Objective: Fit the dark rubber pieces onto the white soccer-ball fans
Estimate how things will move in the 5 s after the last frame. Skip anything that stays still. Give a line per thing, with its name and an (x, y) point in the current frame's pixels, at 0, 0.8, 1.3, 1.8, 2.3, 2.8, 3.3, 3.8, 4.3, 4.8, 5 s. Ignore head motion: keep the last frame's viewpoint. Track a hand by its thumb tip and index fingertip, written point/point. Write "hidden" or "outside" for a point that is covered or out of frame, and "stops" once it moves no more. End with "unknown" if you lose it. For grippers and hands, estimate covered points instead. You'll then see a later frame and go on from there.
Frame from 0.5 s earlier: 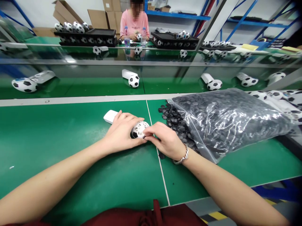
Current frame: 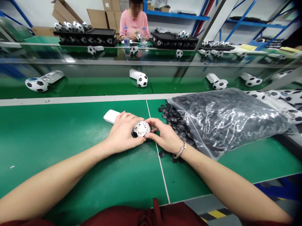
white soccer-ball handheld fan: (133, 126) (137, 127) (136, 127) (136, 126) (139, 127) (138, 128) (139, 129) (139, 127) (142, 129) stops
small dark rubber piece: hidden hidden (150, 140) (145, 139) (145, 141) (144, 143) (144, 144) (140, 144) hidden hidden hidden
small dark rubber piece: hidden hidden hidden hidden hidden hidden hidden hidden (146, 133) (141, 138) (141, 139)
left hand: (146, 138)/(145, 122) (143, 144)/(149, 128) (138, 145)/(149, 132) (145, 143)/(149, 133) (145, 148)/(152, 131) (141, 151)/(151, 132) (145, 150)/(151, 137) (141, 148)/(144, 130) (131, 145)/(145, 131) (139, 143)/(145, 129) (138, 143)/(145, 130)
right hand: (145, 135)/(143, 123) (158, 140)/(161, 140) (151, 139)/(150, 140) (146, 139)/(148, 139) (148, 132)/(152, 132) (170, 120)/(169, 119) (164, 119)/(163, 118) (165, 122)/(165, 121) (150, 136)/(149, 135) (147, 139)/(141, 140) (147, 138)/(142, 135)

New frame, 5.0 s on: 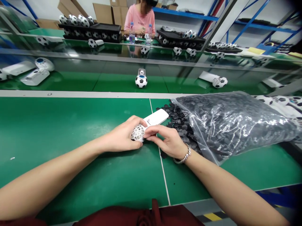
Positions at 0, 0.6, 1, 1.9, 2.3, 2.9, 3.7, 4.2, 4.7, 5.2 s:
white soccer-ball handheld fan: (145, 126) (146, 127) (147, 128) (120, 78) (127, 81) stops
white soccer-ball handheld fan: (40, 71) (40, 71) (40, 71) (40, 71) (40, 71) (82, 63) (115, 118) (131, 128) (141, 133) (142, 131)
small dark rubber piece: hidden hidden hidden hidden hidden hidden hidden (156, 125) (145, 142) (143, 138)
left hand: (140, 142)/(148, 129) (145, 140)/(148, 130) (144, 140)/(148, 130) (126, 85)/(121, 77) (111, 79)/(106, 75) (91, 82)/(87, 80) (106, 128)/(112, 121) (128, 138)/(130, 117) (145, 144)/(149, 119) (145, 140)/(147, 120)
right hand: (149, 137)/(145, 134) (145, 137)/(149, 136) (143, 135)/(153, 132) (168, 122)/(165, 118) (166, 122)/(165, 119) (167, 121)/(165, 117) (160, 124)/(157, 123) (158, 125)/(155, 125) (147, 141)/(149, 141) (144, 140)/(146, 125)

